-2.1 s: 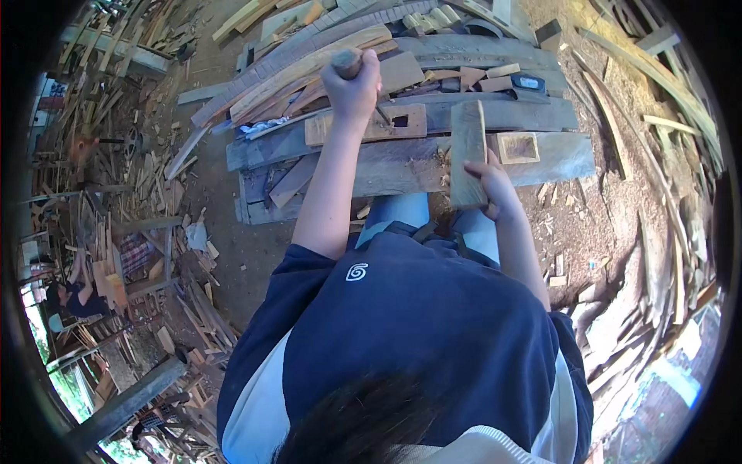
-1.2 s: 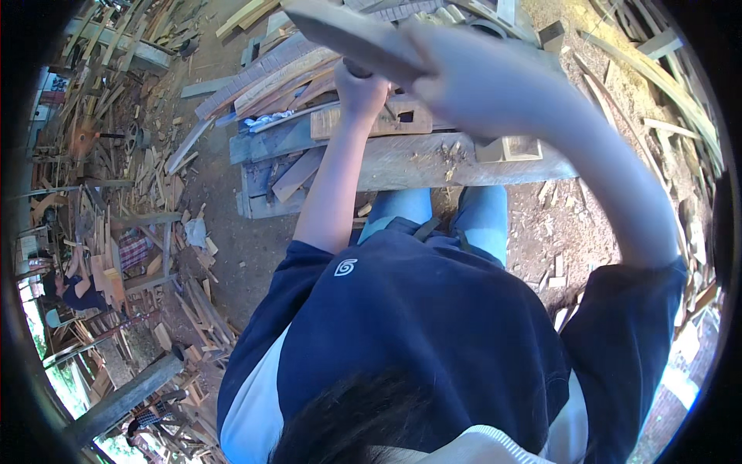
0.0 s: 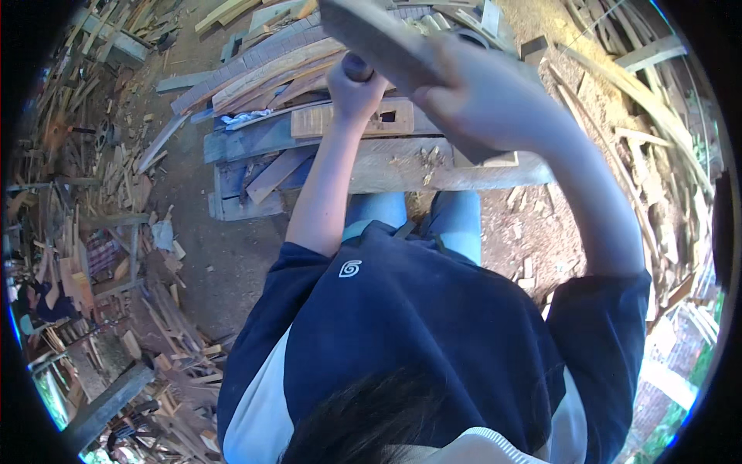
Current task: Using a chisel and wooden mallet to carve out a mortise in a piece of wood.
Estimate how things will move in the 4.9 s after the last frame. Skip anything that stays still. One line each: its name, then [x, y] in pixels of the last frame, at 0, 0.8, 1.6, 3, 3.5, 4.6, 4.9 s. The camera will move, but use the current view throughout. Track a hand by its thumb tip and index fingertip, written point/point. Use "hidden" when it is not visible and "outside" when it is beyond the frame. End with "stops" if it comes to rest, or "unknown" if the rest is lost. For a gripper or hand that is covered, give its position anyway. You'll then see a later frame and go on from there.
wooden-handled chisel: [358, 70] [392, 65] [357, 75] [363, 79] [371, 63] [376, 50] [384, 53]
flat dark wooden plank mallet: [400, 58] [390, 43] [516, 129] [449, 201] [448, 199] [494, 125] [501, 42]
left hand: [388, 56]/[382, 68] [415, 61]/[406, 68] [382, 66]/[376, 79] [371, 58]/[365, 60] [392, 48]/[388, 56] [395, 46]/[392, 59] [401, 50]/[397, 61]
right hand: [437, 64]/[432, 52] [436, 83]/[437, 53] [513, 162]/[513, 124] [455, 217]/[448, 214] [452, 218]/[448, 214] [498, 161]/[497, 150] [465, 20]/[466, 23]

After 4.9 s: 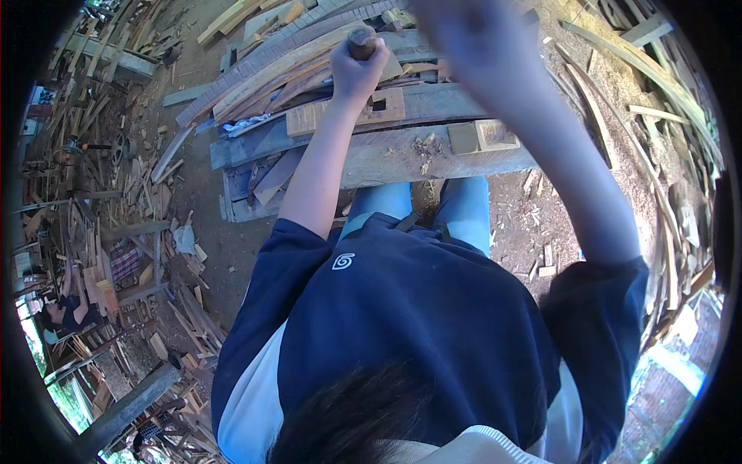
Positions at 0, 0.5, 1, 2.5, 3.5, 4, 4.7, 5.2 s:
wooden-handled chisel: [362, 48] [360, 55] [334, 54] [356, 52] [345, 59] [353, 56] stops
flat dark wooden plank mallet: [446, 14] [372, 34] [515, 37] [419, 12] [493, 45] [527, 5] [495, 10] outside
left hand: [378, 41]/[376, 53] [382, 53]/[378, 58] [353, 40]/[355, 55] [378, 49]/[374, 54] [362, 50]/[361, 62] [374, 52]/[370, 62] [374, 50]/[369, 60] [368, 48]/[369, 58]
right hand: outside/[408, 2] [399, 59]/[407, 41] [492, 5]/outside [393, 33]/[400, 7] [466, 17]/[487, 15] outside outside outside

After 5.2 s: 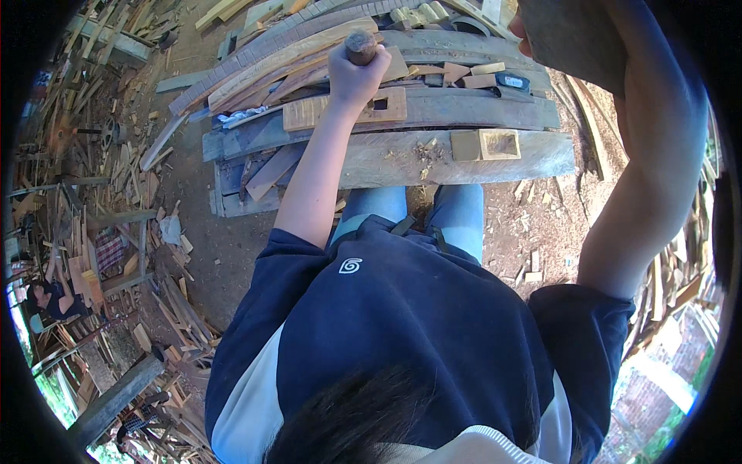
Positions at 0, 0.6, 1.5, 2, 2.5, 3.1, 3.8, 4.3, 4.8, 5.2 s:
wooden-handled chisel: [361, 51] [352, 54] [360, 53] [359, 53] [365, 68] [344, 63] [352, 62] [360, 58] stops
flat dark wooden plank mallet: [572, 30] [449, 27] [476, 37] [370, 33] [362, 43] hidden hidden hidden hidden [699, 316]
left hand: [380, 47]/[379, 57] [371, 46]/[370, 60] [378, 48]/[377, 57] [390, 50]/[385, 50] [393, 56]/[384, 63] [365, 55]/[364, 63] [375, 55]/[373, 66] stops
right hand: outside [437, 21]/[455, 9] [462, 20]/[479, 11] [398, 53]/[415, 36] [420, 70]/[422, 53] [687, 367]/[696, 352] unknown

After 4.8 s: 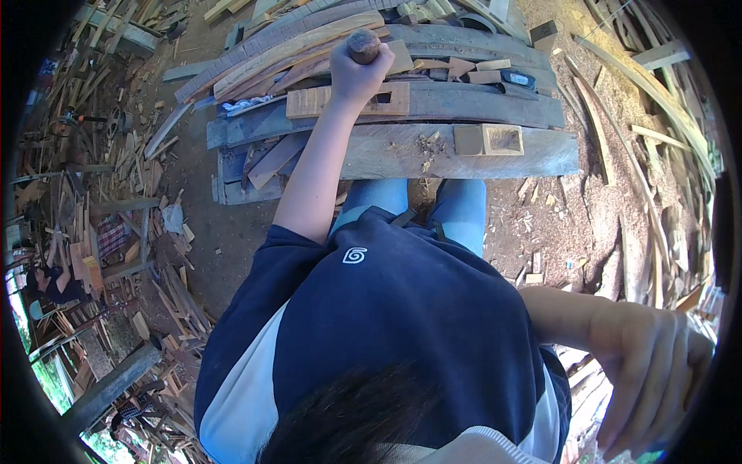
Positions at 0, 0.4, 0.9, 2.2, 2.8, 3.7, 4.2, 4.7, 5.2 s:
wooden-handled chisel: [364, 50] [363, 51] [373, 49] [372, 41] [380, 47] [369, 32] [372, 29] [375, 30] [368, 33]
flat dark wooden plank mallet: hidden [703, 317] [665, 189] [517, 30] [449, 7] [560, 35] [554, 30] [530, 24] [404, 19]
left hand: [385, 48]/[381, 57] [382, 47]/[380, 56] [392, 49]/[387, 57] [388, 38]/[388, 46] [394, 41]/[391, 49] [386, 28]/[385, 43] [389, 28]/[386, 40] [392, 30]/[387, 40] [391, 34]/[386, 38]

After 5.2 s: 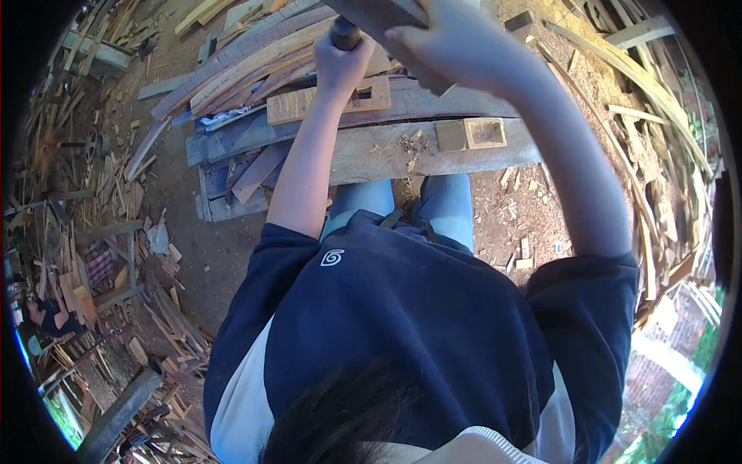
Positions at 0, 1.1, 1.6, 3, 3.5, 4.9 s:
wooden-handled chisel: [345, 36] [325, 76] [330, 98] [323, 58] [335, 48] [350, 32]
flat dark wooden plank mallet: [388, 21] [497, 159] [434, 175] [429, 182] [428, 182] hidden
left hand: [369, 35]/[364, 40] [344, 81]/[328, 78] [347, 105]/[323, 93] [334, 36]/[331, 41] [351, 30]/[347, 38] [372, 34]/[367, 46]
right hand: [409, 27]/[403, 6] [492, 186]/[492, 174] [436, 206]/[438, 200] [430, 211]/[438, 208] [429, 212]/[437, 209] unknown

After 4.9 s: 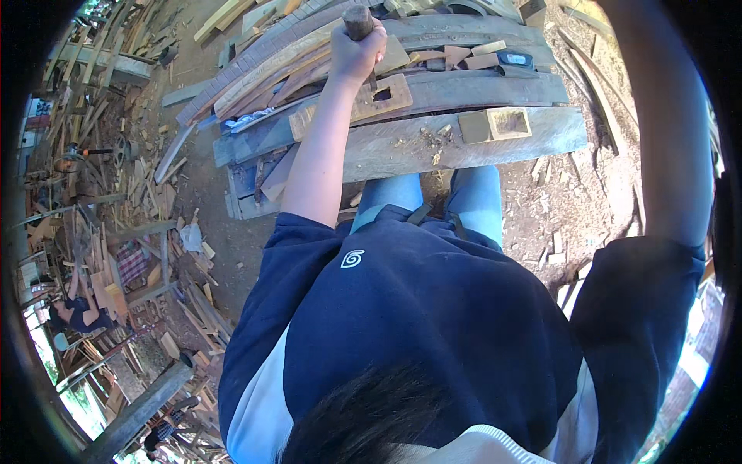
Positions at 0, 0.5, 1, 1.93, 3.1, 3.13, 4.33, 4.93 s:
wooden-handled chisel: [361, 29] [364, 26] [364, 32] [367, 26] [316, 50] [314, 48] hidden hidden
flat dark wooden plank mallet: hidden hidden [362, 9] outside [535, 22] [528, 30] hidden hidden
long wooden block with mortise: [351, 107] [351, 107] [351, 107] [351, 107] [351, 107] [351, 107] [408, 147] [411, 151]
left hand: [383, 29]/[380, 42] [385, 29]/[383, 39] [388, 33]/[386, 39] [390, 31]/[388, 38] [337, 31]/[341, 49] [332, 29]/[336, 48] [368, 169]/[426, 144] unknown

